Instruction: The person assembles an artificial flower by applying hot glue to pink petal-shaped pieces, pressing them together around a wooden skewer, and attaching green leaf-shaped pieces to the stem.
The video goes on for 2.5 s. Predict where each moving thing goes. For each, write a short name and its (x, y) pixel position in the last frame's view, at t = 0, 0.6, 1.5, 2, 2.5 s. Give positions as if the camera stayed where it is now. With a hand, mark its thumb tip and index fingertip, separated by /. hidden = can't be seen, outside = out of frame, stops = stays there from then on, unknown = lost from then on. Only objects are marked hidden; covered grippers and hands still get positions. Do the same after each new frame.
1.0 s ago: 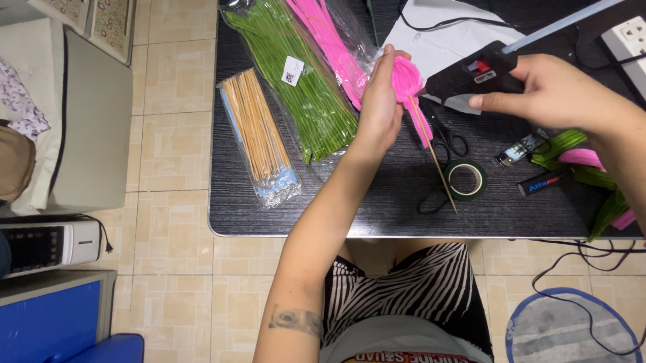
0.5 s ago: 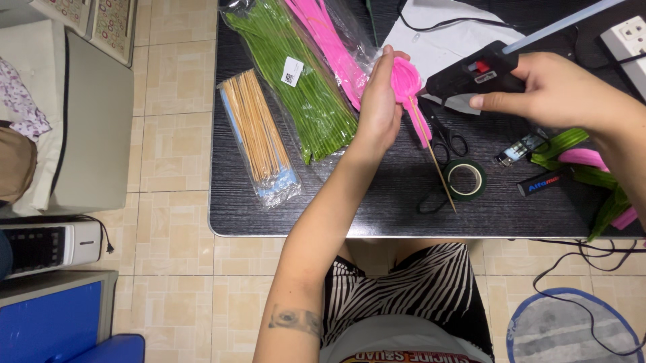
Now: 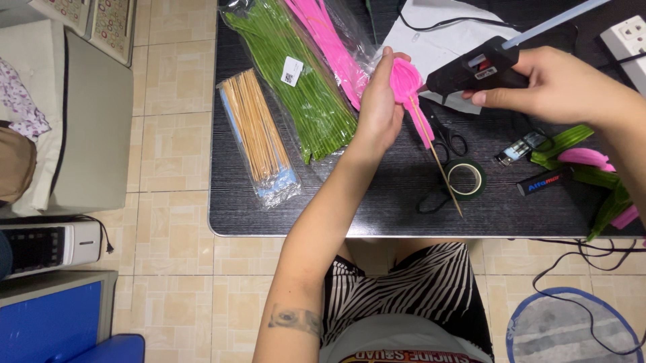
black hot glue gun: (476, 70) (481, 68) (485, 58) (480, 66) (469, 89)
right hand: (480, 106)/(475, 94) (483, 103)/(494, 97) (493, 90)/(509, 79) (470, 91)/(483, 78) (491, 101)/(518, 72)

